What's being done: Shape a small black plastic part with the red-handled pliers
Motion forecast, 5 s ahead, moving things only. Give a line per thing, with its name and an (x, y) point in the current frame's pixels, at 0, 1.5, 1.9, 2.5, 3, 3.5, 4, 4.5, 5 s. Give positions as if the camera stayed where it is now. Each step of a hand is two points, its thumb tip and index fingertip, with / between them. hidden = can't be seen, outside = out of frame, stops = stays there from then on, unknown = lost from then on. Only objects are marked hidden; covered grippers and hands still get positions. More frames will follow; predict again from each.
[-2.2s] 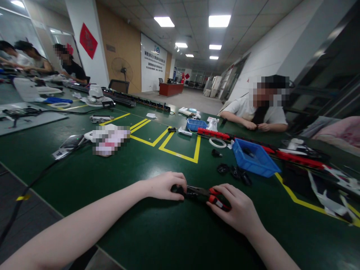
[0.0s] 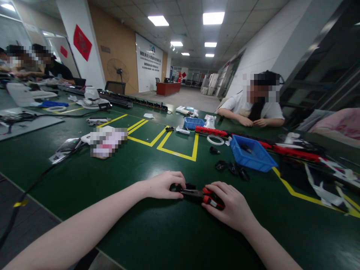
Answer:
red-handled pliers: (204, 196) (203, 196) (205, 195) (212, 193) (216, 190) (213, 187) (214, 184) stops
small black plastic part: (181, 188) (181, 189) (181, 188) (185, 188) (191, 187) (195, 190) (199, 189) (197, 186) (191, 185)
left hand: (182, 198)/(185, 192) (182, 199)/(185, 193) (183, 198)/(185, 192) (186, 196)/(188, 191) (188, 192)/(191, 189) (188, 189)/(191, 191) (193, 192)/(196, 194) (193, 191)/(199, 188) (194, 192)/(195, 189)
right hand: (206, 202)/(205, 187) (205, 203)/(203, 188) (207, 201)/(206, 185) (214, 197)/(213, 182) (220, 196)/(219, 181) (215, 194)/(216, 180) (205, 192)/(200, 189) (204, 186)/(199, 187) (199, 185)/(195, 189)

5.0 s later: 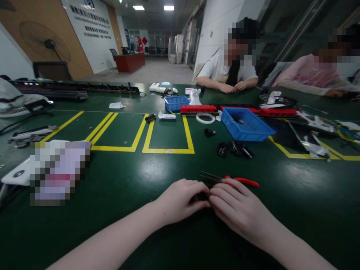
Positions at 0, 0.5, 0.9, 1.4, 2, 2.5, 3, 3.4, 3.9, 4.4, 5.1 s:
small black plastic part: (202, 197) (208, 203) (208, 203) (207, 203) (208, 202) (207, 201) (207, 203) (207, 203) (207, 204) (206, 200) (206, 201)
left hand: (209, 205)/(208, 198) (212, 213)/(217, 203) (213, 210)/(219, 200) (211, 210)/(221, 192) (209, 209)/(220, 187) (210, 210)/(219, 189) (213, 213)/(220, 192) (212, 213)/(221, 193) (212, 212)/(221, 192) (208, 207)/(218, 188) (208, 208)/(218, 189)
right hand: (217, 200)/(210, 203) (225, 201)/(219, 201) (223, 205)/(218, 205) (225, 201)/(218, 201) (227, 202)/(222, 201) (226, 203)/(220, 205) (224, 202)/(220, 207) (222, 206)/(219, 209) (223, 205)/(219, 207) stops

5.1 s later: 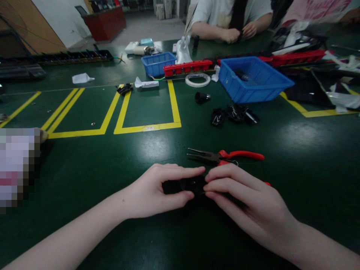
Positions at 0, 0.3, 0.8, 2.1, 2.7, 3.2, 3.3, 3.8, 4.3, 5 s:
small black plastic part: (190, 186) (190, 185) (190, 186) (194, 188) (195, 189) (193, 189) (194, 189) (194, 191) (192, 187) (180, 168)
left hand: (192, 195)/(207, 169) (194, 193)/(209, 168) (193, 192)/(209, 170) (193, 197)/(201, 180) (193, 196)/(197, 188) (194, 198)/(197, 189) (194, 200)/(197, 189) (195, 201)/(196, 191) (193, 194)/(192, 186) (174, 170)/(183, 164)
right hand: (213, 188)/(205, 192) (214, 193)/(206, 192) (211, 191)/(201, 193) (221, 181)/(195, 173) (222, 189)/(203, 187) (216, 190)/(199, 189) (216, 191)/(199, 190) (213, 198)/(200, 202) (209, 194)/(197, 196) (213, 166)/(218, 145)

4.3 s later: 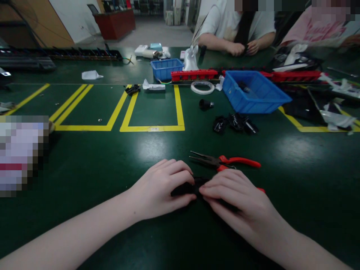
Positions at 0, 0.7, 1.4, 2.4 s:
red-handled pliers: (223, 164) (222, 164) (228, 161) (220, 152)
small black plastic part: (193, 187) (183, 169) (185, 166) (178, 161)
left hand: (193, 194)/(193, 186) (177, 170)/(185, 166) (180, 170)/(184, 165) (178, 165)/(182, 163)
right hand: (209, 195)/(198, 195) (213, 169)/(219, 150) (226, 179)/(232, 146) (221, 162)/(229, 145)

